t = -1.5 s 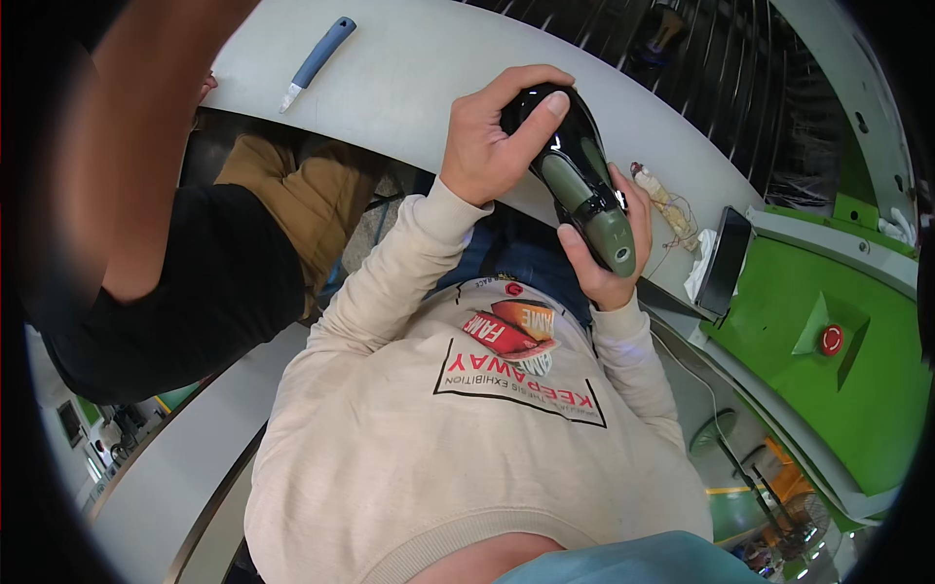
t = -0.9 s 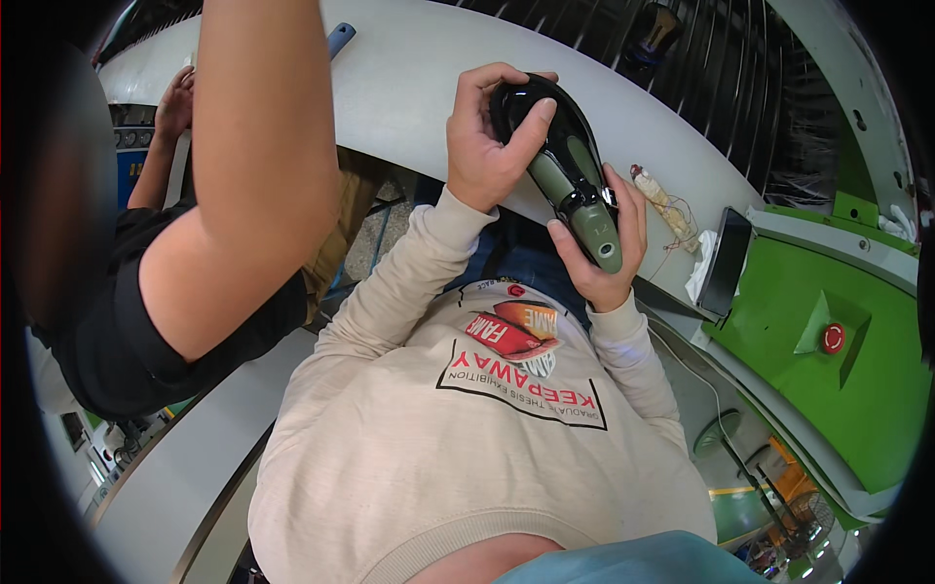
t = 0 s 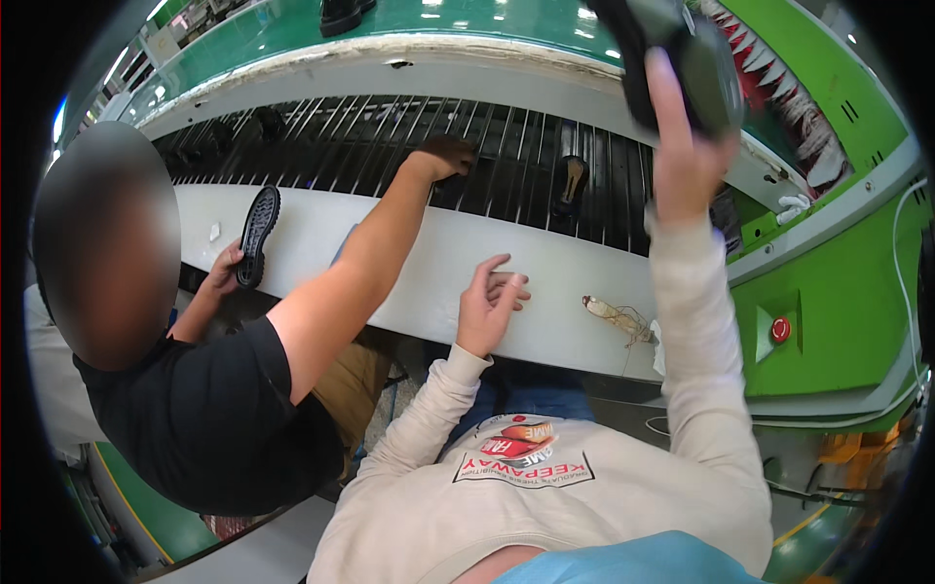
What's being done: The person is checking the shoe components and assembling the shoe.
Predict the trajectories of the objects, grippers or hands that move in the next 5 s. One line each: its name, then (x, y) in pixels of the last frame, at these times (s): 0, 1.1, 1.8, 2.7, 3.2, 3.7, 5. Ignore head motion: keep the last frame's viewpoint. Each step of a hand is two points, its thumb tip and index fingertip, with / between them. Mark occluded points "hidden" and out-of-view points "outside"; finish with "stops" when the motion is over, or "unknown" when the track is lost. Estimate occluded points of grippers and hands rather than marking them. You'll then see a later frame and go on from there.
black patent shoe on green last: (675, 66) (558, 16) stops
black rubber sole: hidden (578, 332) (517, 403) (528, 269) (544, 274) (502, 234) (522, 274)
black patent shoe upper on green last: (570, 184) (570, 184) (570, 184) (570, 184) (570, 184) hidden (562, 270)
left hand: (512, 277)/(504, 255) (484, 250)/(526, 247) (508, 295)/(522, 306) (529, 307)/(512, 247) (546, 277)/(543, 274) (457, 196)/(467, 200) (504, 215)/(503, 205)
right hand: (661, 71)/(676, 42) (678, 173)/(676, 154) (516, 413)/(502, 391) (545, 269)/(546, 245) (565, 285)/(566, 271) (558, 168)/(553, 158) (549, 268)/(566, 237)

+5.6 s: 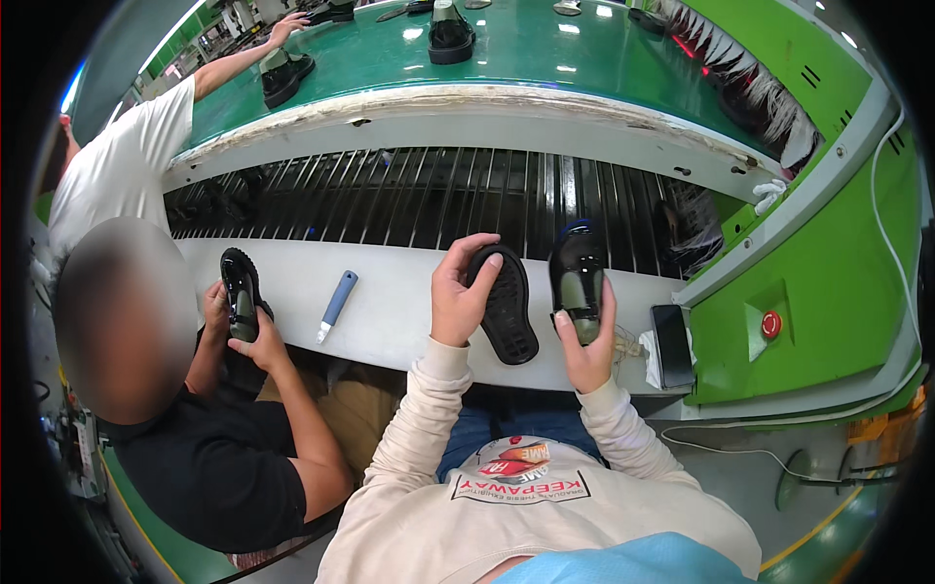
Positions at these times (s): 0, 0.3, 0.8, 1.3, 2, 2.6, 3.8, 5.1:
black rubber sole: (504, 304) (509, 304) (490, 306) (489, 299) (491, 307) (488, 289) (488, 293) (538, 290)
black patent shoe upper on green last: (579, 280) (562, 309) (527, 335) (523, 338) (536, 329) (520, 331) (520, 333) (565, 321)
left hand: (500, 260)/(494, 236) (509, 269)/(503, 242) (526, 312)/(506, 262) (532, 309)/(509, 260) (458, 255)/(504, 239) (532, 312)/(516, 257) (537, 311)/(518, 260) (541, 311)/(526, 277)
right hand: (559, 317)/(598, 275) (546, 352)/(584, 300) (518, 391)/(553, 329) (518, 394)/(550, 329) (524, 377)/(562, 317) (517, 383)/(552, 319) (518, 386)/(549, 323) (588, 344)/(575, 318)

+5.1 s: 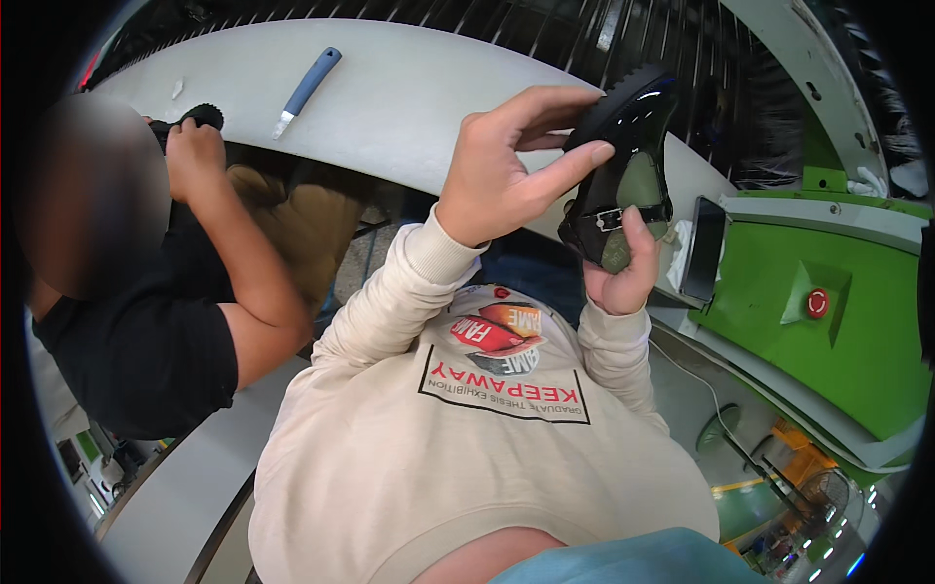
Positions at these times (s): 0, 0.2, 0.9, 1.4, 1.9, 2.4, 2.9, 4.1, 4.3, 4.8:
black rubber sole: (596, 120) (602, 125) (567, 154) (493, 185) (500, 204) (519, 202) (527, 149) (605, 128) (594, 138) (600, 144)
black patent shoe upper on green last: (625, 175) (631, 174) (618, 166) (463, 241) (471, 267) (485, 256) (497, 206) (538, 131) (534, 147) (546, 160)
left hand: (604, 150)/(595, 96) (601, 151)/(595, 106) (565, 141)/(560, 116) (398, 160)/(441, 154) (408, 179)/(464, 174) (425, 158)/(470, 156) (442, 114)/(429, 70) (561, 174)/(538, 93) (560, 185)/(531, 104) (559, 206)/(531, 116)
right hand: (632, 211)/(621, 171) (652, 205)/(625, 168) (618, 204)/(627, 160) (517, 266)/(553, 192) (484, 230)/(493, 180) (522, 203)/(520, 173) (502, 267)/(533, 210) (705, 96)/(604, 29) (679, 95)/(544, 44) (631, 100)/(554, 76)

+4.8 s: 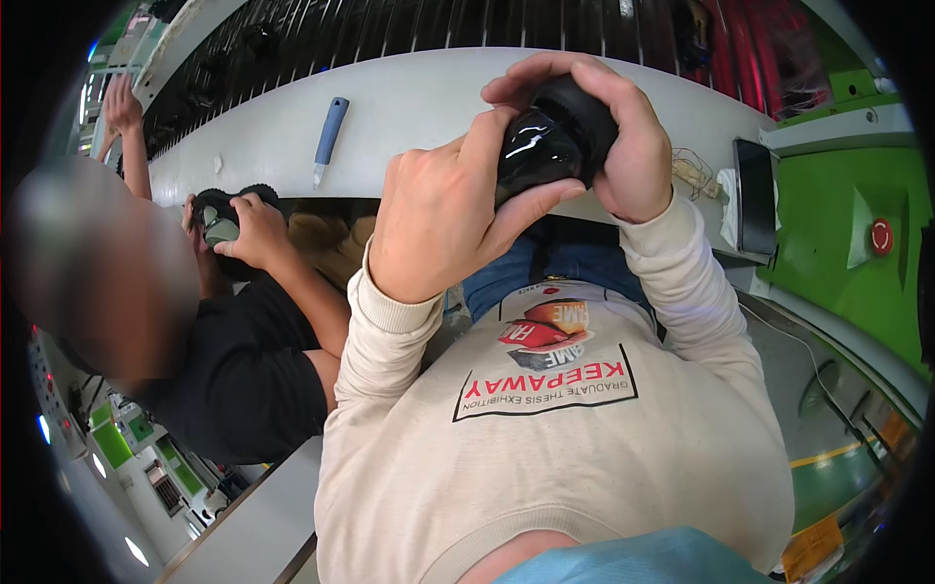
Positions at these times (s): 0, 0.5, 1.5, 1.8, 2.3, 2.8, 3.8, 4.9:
black rubber sole: (584, 120) (590, 126) (624, 201) (631, 264) (634, 250) (498, 200) (527, 173) (573, 158)
black patent shoe upper on green last: (536, 153) (545, 152) (582, 232) (591, 292) (594, 283) (463, 172) (508, 141) (555, 139)
left hand: (564, 194)/(509, 115) (566, 194)/(512, 117) (613, 267)/(569, 182) (630, 323)/(584, 258) (630, 312)/(585, 259) (409, 143)/(462, 124) (523, 175)/(467, 110) (559, 176)/(552, 112)
right hand: (597, 65)/(516, 70) (592, 73)/(517, 74) (636, 199)/(561, 146) (705, 194)/(617, 231) (666, 182)/(622, 227) (538, 221)/(526, 139) (544, 167)/(544, 106) (567, 186)/(594, 98)

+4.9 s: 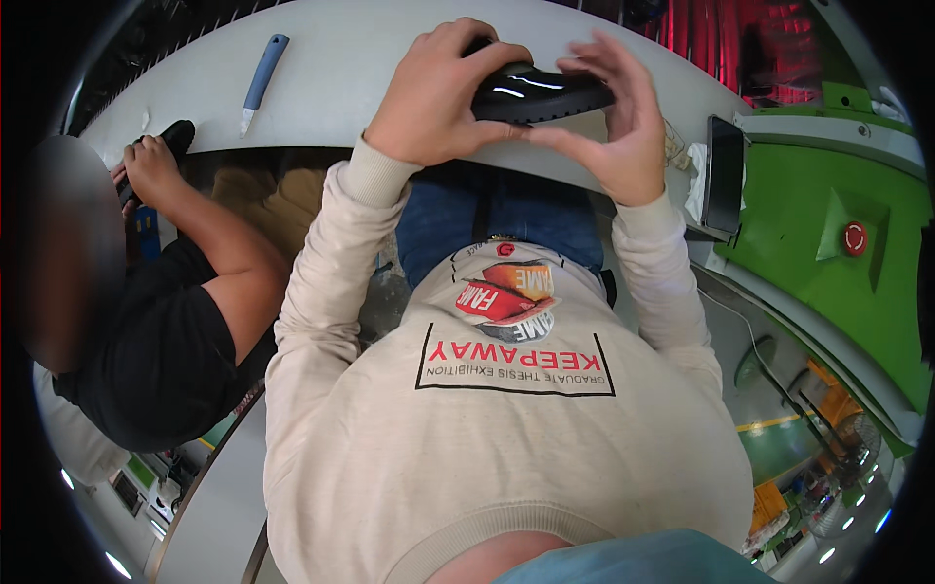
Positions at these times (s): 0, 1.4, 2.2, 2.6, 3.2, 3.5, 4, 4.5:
black rubber sole: (544, 108) (489, 117) (530, 161) (540, 161) outside hidden hidden hidden
black patent shoe upper on green last: (526, 85) (497, 77) (502, 89) (501, 98) outside hidden hidden hidden
left hand: (522, 127)/(527, 56) (475, 115)/(438, 57) (572, 180)/outside (548, 139)/(466, 11) (417, 82)/(390, 54) (454, 79)/(436, 61) (454, 85)/(437, 71) (442, 75)/(433, 66)
right hand: (535, 137)/(580, 47) (510, 151)/(586, 43) (455, 172)/outside (465, 174)/outside unknown

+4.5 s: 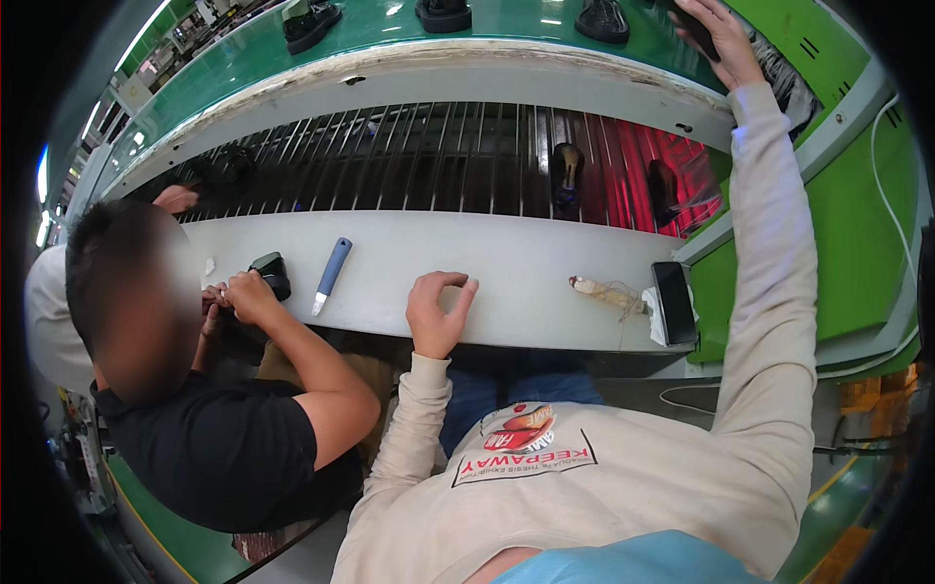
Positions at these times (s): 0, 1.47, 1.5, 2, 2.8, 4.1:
black rubber sole: (697, 32) (490, 299) (495, 300) (494, 303) (521, 263) (509, 262)
black patent shoe upper on green last: (663, 191) (653, 176) (652, 175) (647, 171) (581, 268) (542, 308)
left hand: (467, 283)/(459, 277) (477, 215)/(476, 233) (484, 221)/(481, 236) (495, 245)/(491, 237) (496, 200)/(517, 189) (563, 273)/(529, 220)
right hand: (686, 4)/outside (632, 186)/(654, 160) (634, 187)/(655, 160) (656, 156)/(646, 158) (569, 325)/(595, 267) (540, 370)/(561, 297)

